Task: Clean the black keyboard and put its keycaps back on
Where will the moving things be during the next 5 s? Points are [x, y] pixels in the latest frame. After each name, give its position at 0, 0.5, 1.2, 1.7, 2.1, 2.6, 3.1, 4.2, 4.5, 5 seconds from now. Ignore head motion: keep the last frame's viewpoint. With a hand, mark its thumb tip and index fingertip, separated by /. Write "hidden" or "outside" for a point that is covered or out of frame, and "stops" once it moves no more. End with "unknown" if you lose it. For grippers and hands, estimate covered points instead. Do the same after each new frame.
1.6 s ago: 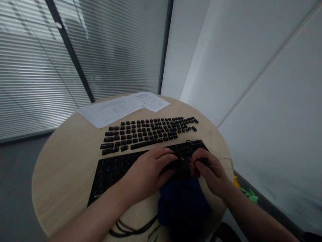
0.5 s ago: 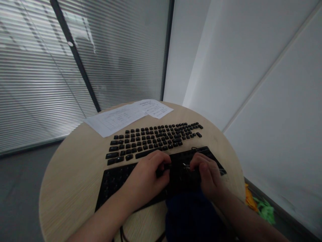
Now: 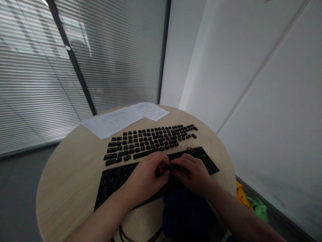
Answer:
wire keycap puller with black handle: [184, 172] [195, 145] hidden hidden [209, 156] [214, 162] [210, 162] [215, 167] [214, 167] [211, 165]
black keycap: [170, 167] [185, 145] [181, 143] stops
left hand: [164, 173]/[168, 167] [163, 168]/[167, 163] [161, 172]/[164, 169] [162, 171]/[164, 170] [164, 176]/[168, 167] [165, 182]/[170, 168] [164, 182]/[170, 170] [165, 182]/[171, 170] [165, 183]/[171, 170] [170, 178]/[174, 167]
right hand: [173, 170]/[171, 164] [186, 148]/[185, 146] [184, 146]/[182, 144] [201, 128]/[195, 133] [210, 153]/[211, 160] [210, 150]/[214, 167] [205, 150]/[211, 166] [209, 153]/[214, 170] [209, 153]/[215, 169] [210, 153]/[212, 171]

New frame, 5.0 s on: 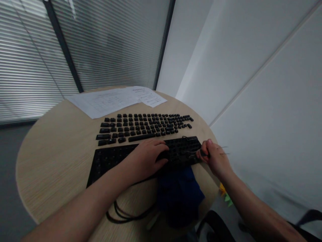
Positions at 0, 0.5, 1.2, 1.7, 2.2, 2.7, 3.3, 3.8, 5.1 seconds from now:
wire keycap puller with black handle: [205, 151] [180, 165] [183, 166] [191, 140] hidden hidden hidden [212, 147] [209, 153]
black keycap: [190, 154] [164, 151] [166, 145] [181, 137] [179, 131] stops
left hand: [164, 161]/[168, 152] [164, 153]/[168, 150] [165, 153]/[170, 144] [163, 153]/[167, 146] [160, 154]/[165, 150] [160, 156]/[165, 152] [160, 157]/[165, 154] [159, 157]/[165, 152] [160, 164]/[163, 151]
right hand: [206, 140]/[205, 156] [178, 164]/[179, 175] [175, 154]/[168, 148] [183, 141]/[180, 138] [180, 133]/[179, 132] [180, 132]/[178, 131] [189, 124]/[184, 124] [213, 137]/[203, 145] [205, 145]/[206, 157]

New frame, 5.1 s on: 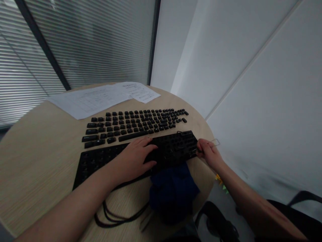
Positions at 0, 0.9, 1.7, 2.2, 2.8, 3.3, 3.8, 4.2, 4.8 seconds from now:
wire keycap puller with black handle: [203, 147] [177, 161] [174, 159] [173, 161] hidden hidden hidden [219, 133] [215, 141]
black keycap: [191, 151] [159, 148] [157, 148] [158, 151] [178, 124] stops
left hand: [153, 162]/[156, 148] [161, 154]/[166, 145] [157, 159]/[164, 140] [156, 159]/[164, 142] [152, 156]/[160, 144] [153, 159]/[161, 150] [152, 160]/[161, 153] [152, 157]/[159, 151] [153, 162]/[157, 148]
right hand: [199, 140]/[201, 152] [180, 167]/[178, 174] [166, 157]/[160, 151] [164, 157]/[160, 154] [179, 127]/[179, 125] [177, 128]/[177, 125] [196, 114]/[191, 112] [220, 124]/[211, 130] [211, 132]/[210, 143]

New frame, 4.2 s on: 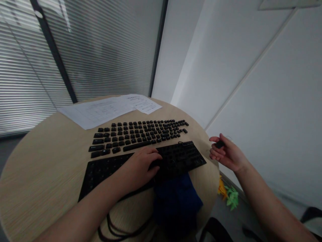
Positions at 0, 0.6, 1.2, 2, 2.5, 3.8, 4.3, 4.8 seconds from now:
wire keycap puller with black handle: [219, 144] [216, 152] [211, 153] [206, 152] [209, 157] [179, 160] [188, 158] [177, 167]
black keycap: hidden hidden hidden hidden [198, 162] [163, 157] [160, 153] [165, 158]
left hand: [156, 167]/[163, 161] [157, 172]/[161, 158] [157, 172]/[161, 158] [157, 172]/[161, 158] [157, 172]/[161, 158] [157, 160]/[163, 158] [158, 156]/[161, 152] [159, 161]/[164, 158]
right hand: [220, 135]/[212, 140] [212, 143]/[212, 153] [205, 144]/[208, 157] [197, 146]/[203, 157] [201, 151]/[204, 162] [175, 153]/[175, 168] [185, 152]/[175, 152] [167, 163]/[164, 158]

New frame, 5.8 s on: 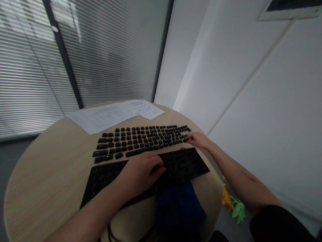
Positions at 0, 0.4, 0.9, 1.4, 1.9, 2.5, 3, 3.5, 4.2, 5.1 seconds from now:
wire keycap puller with black handle: hidden hidden [217, 157] [217, 158] [215, 162] [218, 164] [197, 168] [193, 169] [184, 161] hidden
black keycap: hidden hidden hidden hidden [205, 168] [207, 167] [181, 158] [160, 156] [171, 157] [191, 140]
left hand: [161, 168]/[161, 170] [160, 167]/[163, 166] [161, 177]/[164, 162] [161, 177]/[163, 162] [161, 177]/[163, 162] [161, 178]/[163, 162] [168, 167]/[170, 154] [161, 159]/[163, 156] [165, 167]/[168, 162] [163, 171]/[169, 169]
right hand: [188, 142]/[185, 140] [201, 131]/[195, 129] [215, 148]/[212, 156] [210, 150]/[212, 160] [207, 156]/[211, 166] [217, 152]/[217, 163] [198, 164]/[193, 172] [183, 163]/[175, 159] [177, 157]/[174, 154] [192, 141]/[190, 138]

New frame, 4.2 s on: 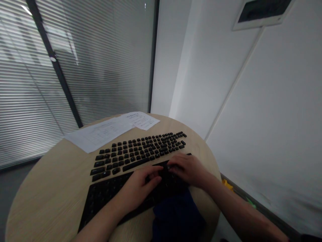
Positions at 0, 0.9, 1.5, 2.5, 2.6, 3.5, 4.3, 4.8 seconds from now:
wire keycap puller with black handle: [179, 169] hidden hidden hidden hidden [65, 188] [145, 228] [147, 224]
blue cloth: [178, 216] [178, 216] [178, 216] [178, 216] [178, 216] [176, 227] [186, 218] [201, 198]
black keycap: [167, 166] [188, 146] [186, 146] hidden hidden hidden hidden hidden
left hand: [160, 177]/[164, 171] [159, 182]/[165, 178] [157, 181]/[164, 178] [161, 174]/[151, 170] [160, 178]/[151, 176] [38, 218]/[38, 228] outside [137, 241]/[139, 228]
right hand: [172, 166]/[169, 163] [189, 147]/[187, 144] [190, 144]/[189, 143] [155, 171]/[152, 172] [156, 174]/[156, 176] [187, 215]/[177, 217] [193, 212]/[183, 208] [212, 194]/[204, 187]

